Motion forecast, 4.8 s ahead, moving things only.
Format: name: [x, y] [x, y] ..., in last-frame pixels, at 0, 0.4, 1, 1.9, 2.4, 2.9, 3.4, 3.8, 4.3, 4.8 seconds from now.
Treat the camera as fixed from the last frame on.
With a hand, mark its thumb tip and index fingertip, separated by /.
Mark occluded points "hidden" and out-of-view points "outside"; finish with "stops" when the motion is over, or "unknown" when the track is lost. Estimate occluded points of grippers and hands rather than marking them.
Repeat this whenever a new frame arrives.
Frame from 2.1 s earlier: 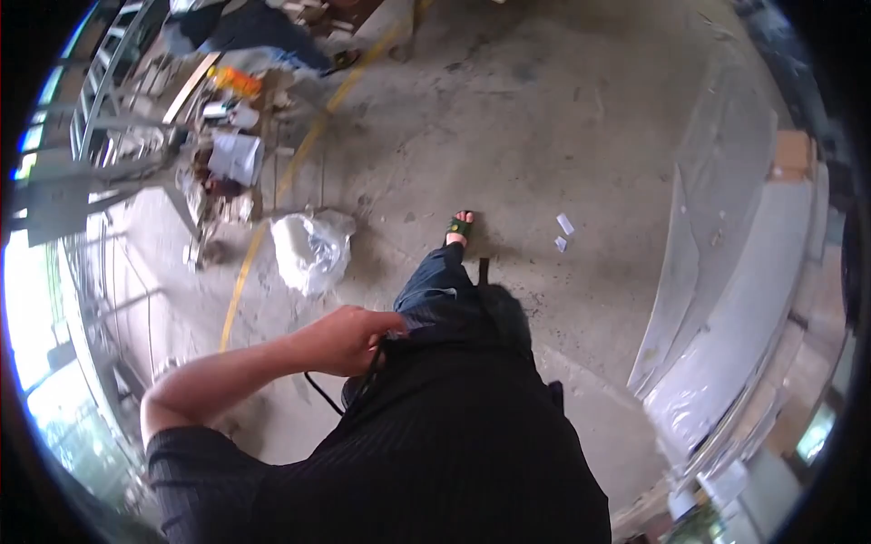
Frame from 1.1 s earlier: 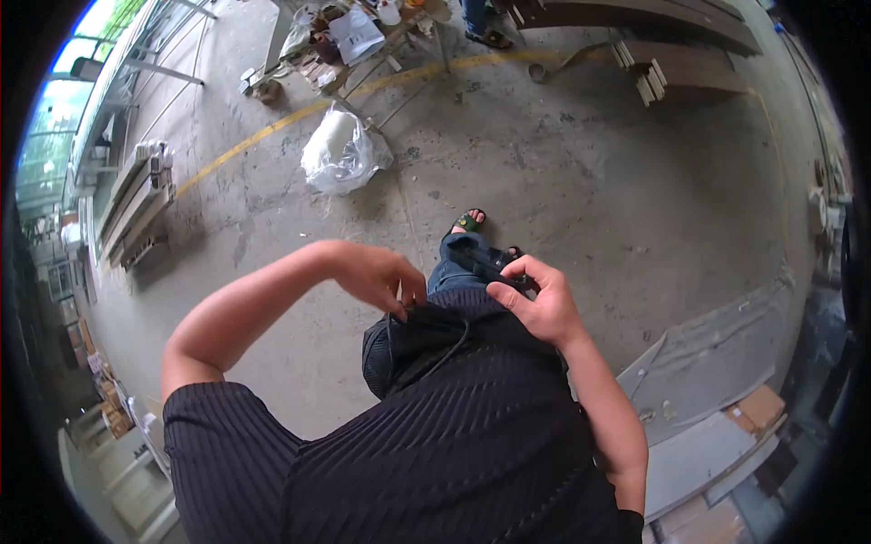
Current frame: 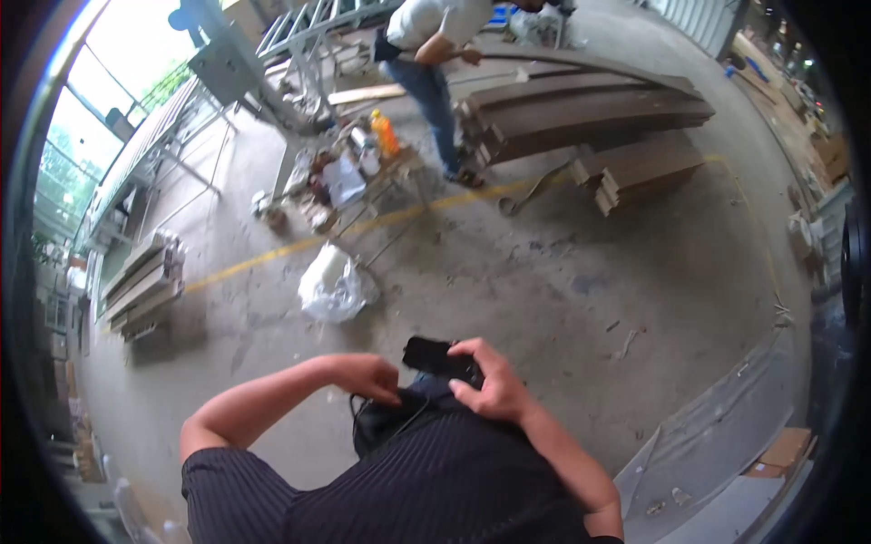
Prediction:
black smartphone: [441, 360] [430, 390] [418, 369] [403, 395] [405, 397] hidden hidden hidden hidden hidden
left hand: [397, 404]/[388, 395] [394, 407]/[390, 399] [398, 397]/[397, 395] [383, 392]/[384, 389] [389, 387]/[385, 384] [396, 391]/[391, 387] [393, 395]/[388, 390] [384, 406]/[386, 399] [393, 426]/[393, 414] [403, 398]/[394, 392]
right hand: [456, 384]/[456, 353] [447, 406]/[441, 377] [450, 387]/[424, 372] [427, 415]/[405, 396] [416, 424]/[398, 401] [407, 422]/[411, 403] [417, 411]/[426, 386] [408, 404]/[406, 389] [405, 417]/[394, 395] [421, 389]/[412, 374]

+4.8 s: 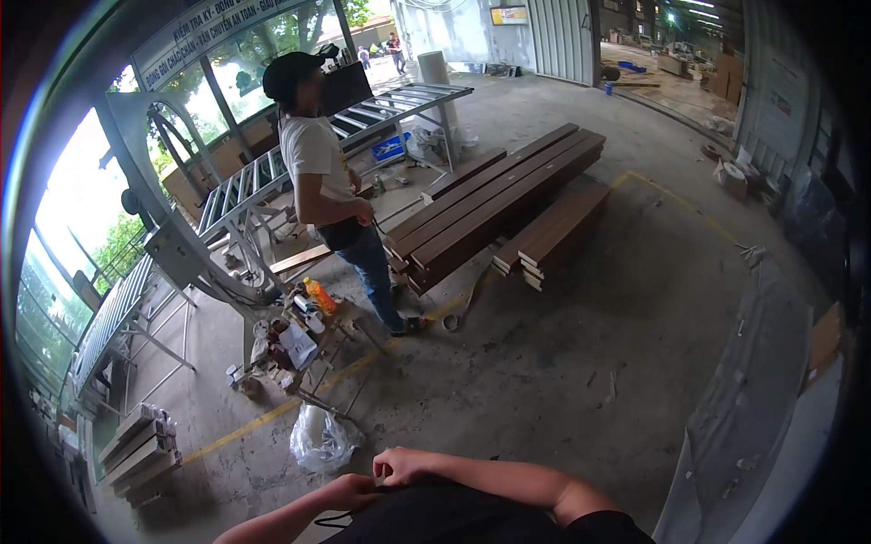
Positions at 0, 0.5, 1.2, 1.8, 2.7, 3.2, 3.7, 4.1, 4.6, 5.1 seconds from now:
left hand: [380, 497]/[374, 496] [350, 521]/[348, 535] [356, 502]/[356, 512] [352, 492]/[357, 500] [359, 513]/[361, 509] [368, 514]/[368, 509] [363, 509]/[363, 508] [352, 511]/[358, 512] [347, 502]/[362, 499] [364, 489]/[372, 488]
right hand: [391, 486]/[382, 477] [431, 459]/[430, 453] [398, 486]/[397, 481] [378, 488]/[384, 486] [366, 512]/[353, 506] [368, 495]/[368, 490] [375, 497]/[376, 494] [374, 498]/[379, 496] [377, 499]/[380, 497] [383, 494]/[383, 491]

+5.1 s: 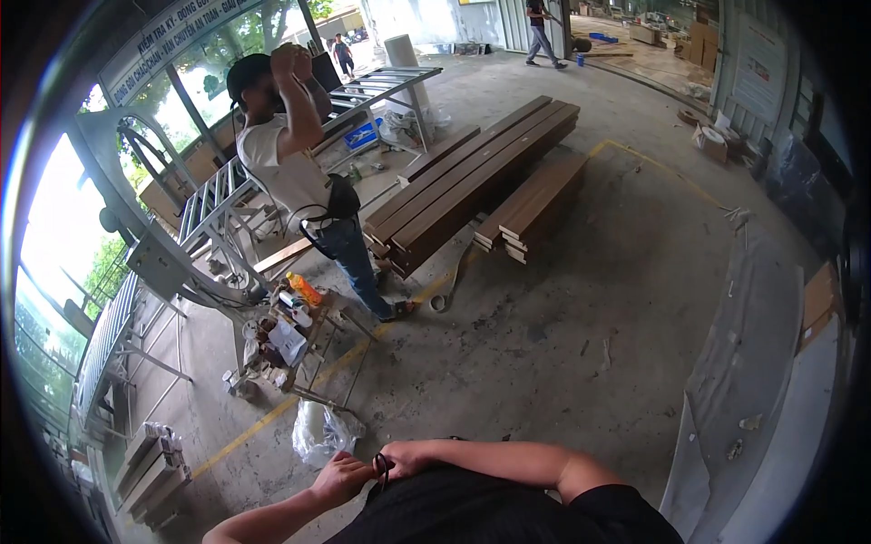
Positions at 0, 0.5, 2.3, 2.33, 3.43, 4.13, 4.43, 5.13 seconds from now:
left hand: [366, 480]/[374, 478] [369, 453]/[375, 449] [448, 448]/[457, 442] [450, 446]/[458, 441] [427, 320]/[429, 321] [430, 243]/[427, 248] [404, 129]/[401, 129] [420, 66]/[407, 50]
right hand: [386, 483]/[385, 479] [526, 475]/[525, 473] [513, 436]/[513, 435] [508, 424]/[509, 423] [455, 304]/[460, 301] [459, 209]/[458, 210] [460, 105]/[452, 99] [469, 46]/[465, 41]

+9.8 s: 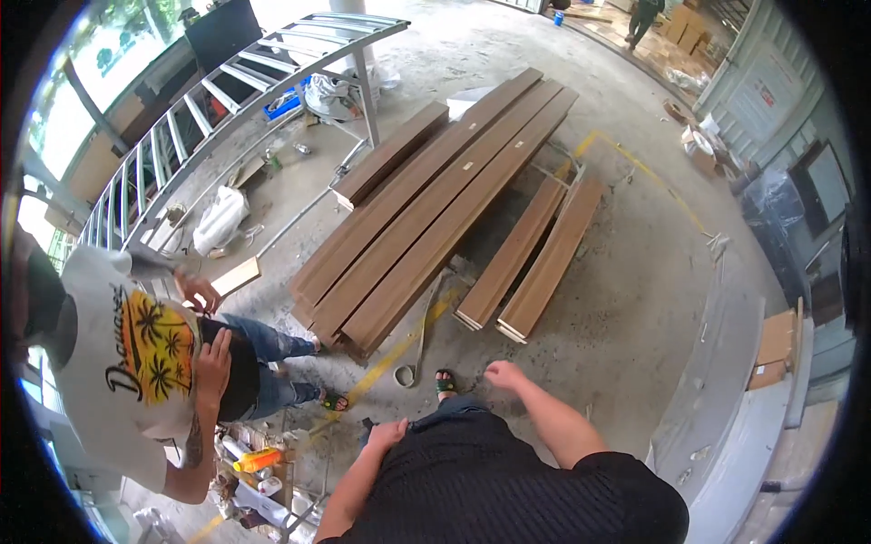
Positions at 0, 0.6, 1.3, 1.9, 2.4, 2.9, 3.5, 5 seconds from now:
left hand: [407, 417]/[404, 428] [405, 401]/[395, 415] [341, 386]/[341, 393] [342, 377]/[341, 382] [335, 397]/[336, 403] [385, 446]/[388, 447] [449, 481]/[452, 483] outside
right hand: [482, 377]/[485, 373] [490, 383]/[493, 383] [426, 343]/[430, 342] [443, 338]/[446, 339] [432, 337]/[434, 340] [405, 312]/[407, 314] [403, 374]/[406, 371] outside

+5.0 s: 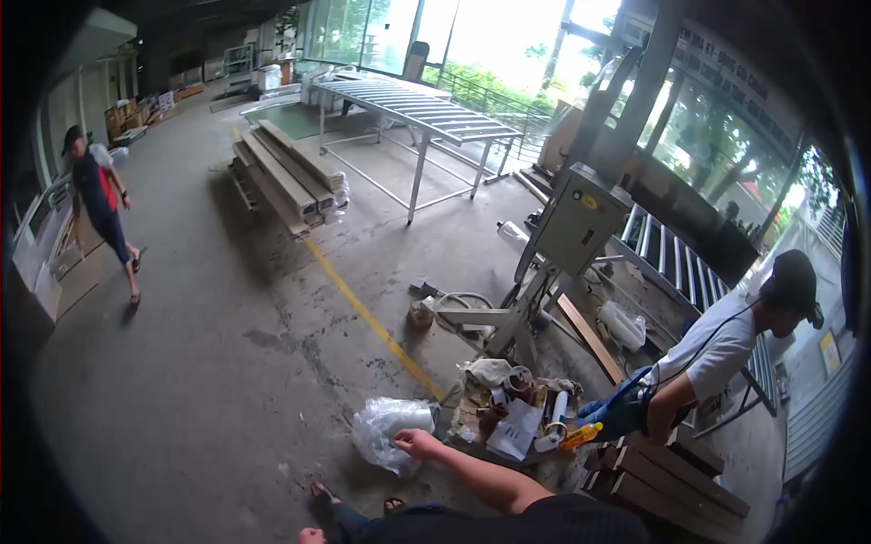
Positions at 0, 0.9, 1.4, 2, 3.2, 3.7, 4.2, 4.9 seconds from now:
left hand: [323, 527]/[321, 528] [253, 385]/[250, 390] [268, 292]/[265, 297] [321, 225]/[317, 228] [422, 170]/[419, 175] [437, 173]/[434, 178] [430, 196]/[432, 199] [439, 192]/[441, 195]
right hand: [399, 446]/[400, 442] [360, 409]/[367, 412] [354, 274]/[357, 278] [384, 270]/[385, 278] [443, 213]/[444, 217] [448, 173]/[450, 178] [454, 178]/[456, 187] [421, 207]/[419, 212]

